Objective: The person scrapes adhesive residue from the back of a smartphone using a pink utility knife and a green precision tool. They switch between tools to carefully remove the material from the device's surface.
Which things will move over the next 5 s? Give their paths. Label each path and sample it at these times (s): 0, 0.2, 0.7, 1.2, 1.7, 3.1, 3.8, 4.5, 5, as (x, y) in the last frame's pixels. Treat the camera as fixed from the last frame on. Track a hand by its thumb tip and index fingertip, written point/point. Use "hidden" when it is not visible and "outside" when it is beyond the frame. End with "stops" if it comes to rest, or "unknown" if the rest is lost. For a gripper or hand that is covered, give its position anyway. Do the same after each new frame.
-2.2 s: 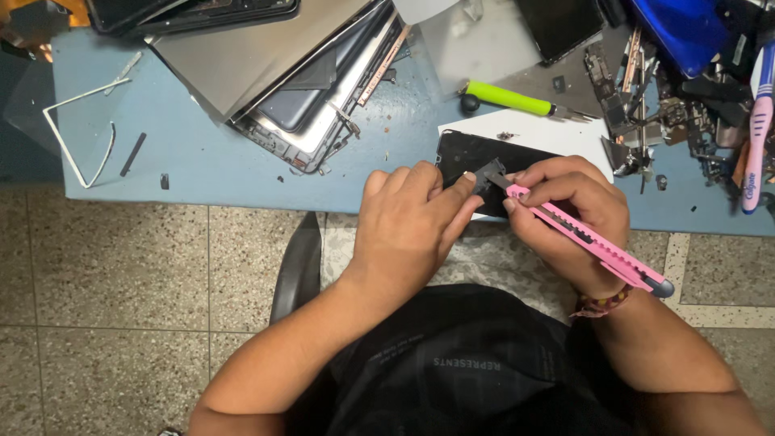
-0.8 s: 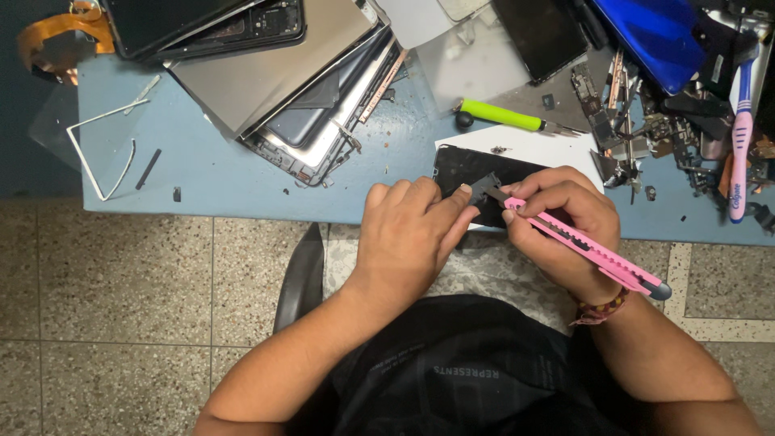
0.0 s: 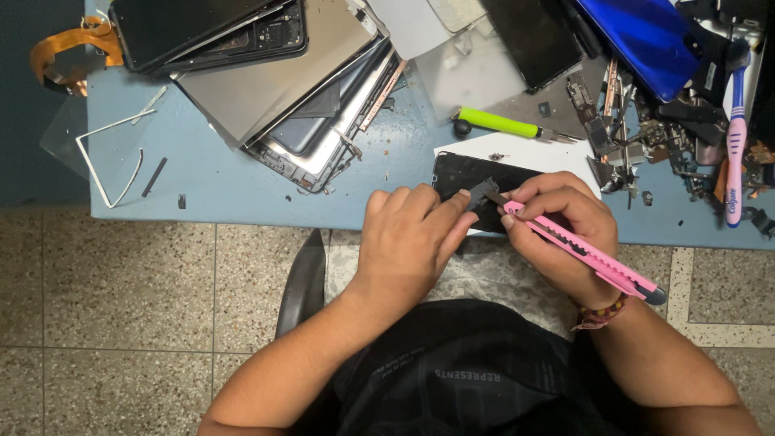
pink utility knife: (578, 248) (577, 248) (579, 245) (585, 239) (619, 240) (587, 224) (583, 221) (581, 248) (599, 234)
left hand: (472, 222)/(467, 194) (472, 222)/(467, 194) (473, 224)/(470, 193) (468, 221)/(461, 191) (456, 202)/(453, 191) (473, 213)/(464, 182) (468, 219)/(462, 184) stops
right hand: (508, 221)/(522, 216) (508, 221)/(522, 216) (512, 220)/(523, 213) (517, 213)/(535, 201) (536, 213)/(550, 201) (503, 212)/(509, 202) (499, 217)/(508, 210) (498, 223)/(512, 212) (509, 223)/(515, 211)

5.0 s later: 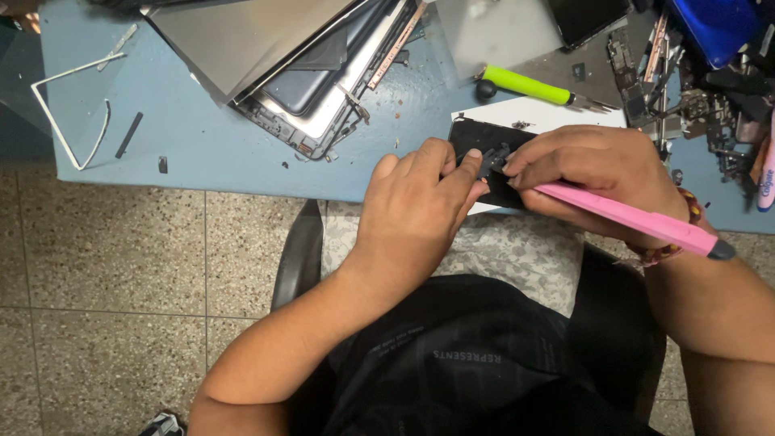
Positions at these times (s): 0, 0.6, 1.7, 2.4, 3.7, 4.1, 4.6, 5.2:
pink utility knife: (618, 213) (609, 225) (551, 256) (586, 235) (616, 203) (620, 197) (596, 207) (591, 206)
right hand: (521, 198)/(528, 186) (513, 198)/(529, 184) (502, 208)/(507, 198) (505, 199)/(517, 187) (533, 181)/(553, 170) (533, 188)/(545, 173) (532, 195)/(532, 172) (543, 192)/(531, 167)

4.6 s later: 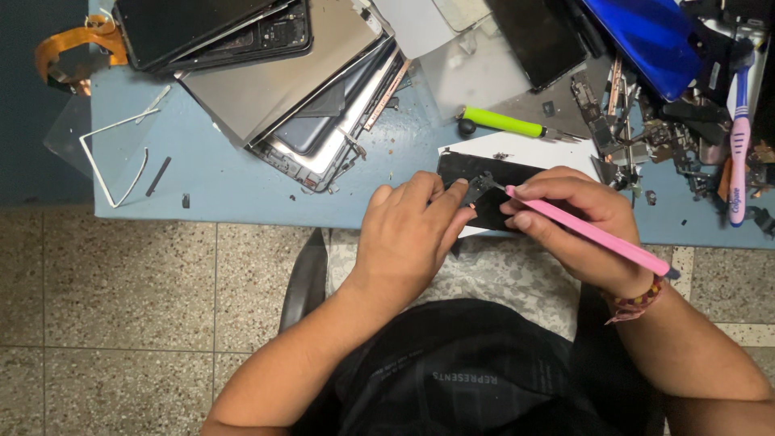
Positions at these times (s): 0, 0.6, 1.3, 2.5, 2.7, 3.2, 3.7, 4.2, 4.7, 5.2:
pink utility knife: (584, 229) (580, 228) (620, 218) (606, 232) (607, 226) (611, 247) (563, 276) (547, 273) (568, 261) (567, 262)
left hand: (472, 218)/(465, 183) (472, 218)/(465, 184) (468, 218)/(472, 185) (443, 219)/(474, 181) (445, 220)/(474, 183) (446, 222)/(473, 184) (468, 214)/(467, 182) stops
right hand: (523, 220)/(521, 198) (533, 216)/(520, 194) (530, 213)/(541, 199) (512, 222)/(521, 214) (509, 217)/(518, 212) (517, 232)/(526, 216) (506, 232)/(523, 228) (490, 230)/(508, 228) (502, 228)/(515, 218) (501, 221)/(520, 216)

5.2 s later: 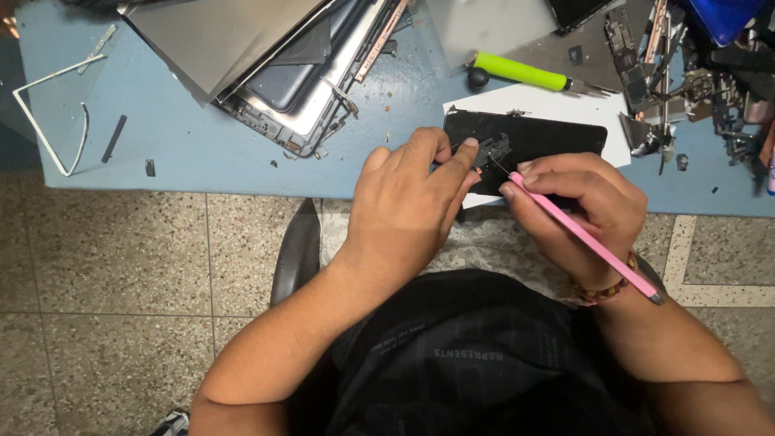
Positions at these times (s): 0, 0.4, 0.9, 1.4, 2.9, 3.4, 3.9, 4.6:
pink utility knife: (579, 233) (565, 242) (556, 245) (588, 232) (625, 219) (626, 222) (596, 239) (631, 185)
left hand: (476, 181)/(475, 143) (477, 182)/(476, 144) (476, 184)/(474, 145) (472, 179)/(479, 143) (463, 172)/(482, 146) (453, 174)/(481, 148) (452, 175)/(480, 150) (454, 187)/(481, 154)
right hand: (508, 187)/(530, 182) (500, 189)/(525, 187) (497, 191)/(520, 190) (512, 190)/(524, 174) (522, 194)/(532, 182) (514, 181)/(533, 176) (506, 194)/(531, 187) (520, 175)/(534, 162)

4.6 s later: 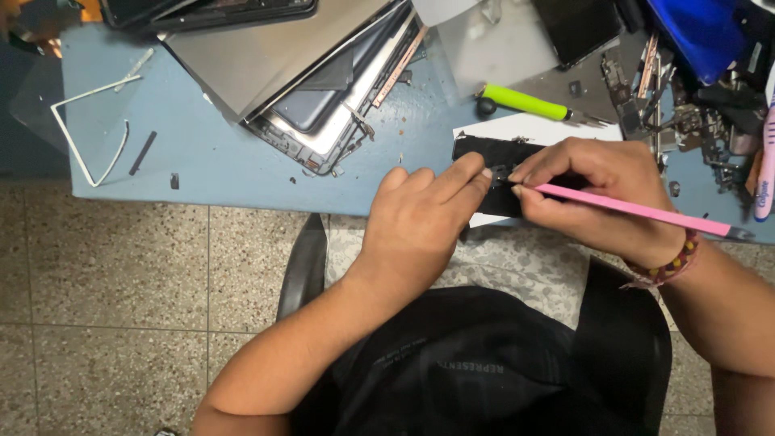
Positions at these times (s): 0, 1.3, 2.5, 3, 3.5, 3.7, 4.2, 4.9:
pink utility knife: (627, 208) (566, 256) (609, 220) (626, 210) (633, 153) (630, 145) (626, 136) (621, 142)
small dark circuit board: (492, 176) (489, 177) (485, 174) (476, 164) (483, 161) (485, 160) (492, 162) (494, 165)
left hand: (459, 207)/(485, 176) (459, 204)/(483, 172) (446, 199)/(480, 167) (450, 188)/(474, 154) (459, 183)/(474, 148) (462, 179)/(479, 147) stops
right hand: (522, 197)/(535, 184) (506, 217)/(516, 209) (520, 197)/(528, 185) (532, 195)/(541, 182) (533, 172)/(539, 158) (531, 168)/(532, 155) (535, 164)/(541, 150) (539, 168)/(546, 152)

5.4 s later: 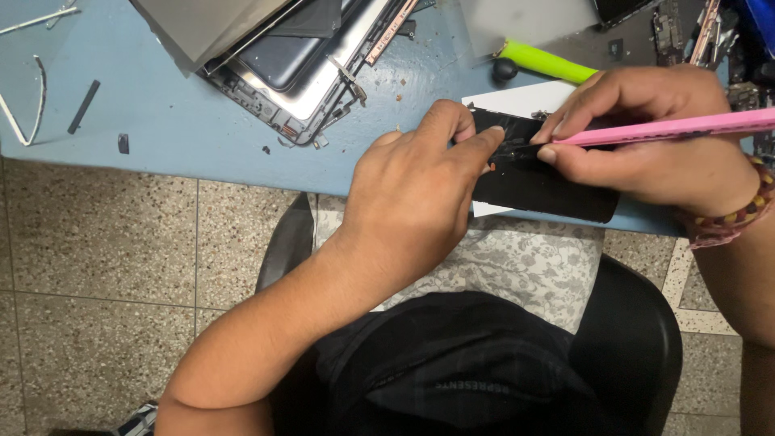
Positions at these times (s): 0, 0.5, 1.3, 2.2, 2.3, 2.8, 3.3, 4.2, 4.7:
pink utility knife: (656, 130) (676, 127) (656, 167) (563, 202) (561, 197) (557, 199) (582, 201) (667, 216) (619, 243)
left hand: (468, 161)/(494, 129) (468, 169)/(494, 134) (473, 169)/(487, 142) (466, 166)/(485, 140) (466, 166)/(485, 140) (466, 166)/(486, 140) (466, 163)/(487, 138) (497, 182)/(487, 134) (498, 175)/(490, 138)
right hand: (553, 152)/(561, 136) (547, 157)/(553, 142) (536, 171)/(547, 160) (521, 179)/(523, 149) (517, 175)/(521, 143) (517, 174)/(518, 145) (522, 175)/(534, 144) (556, 178)/(570, 162) (522, 201)/(540, 184)

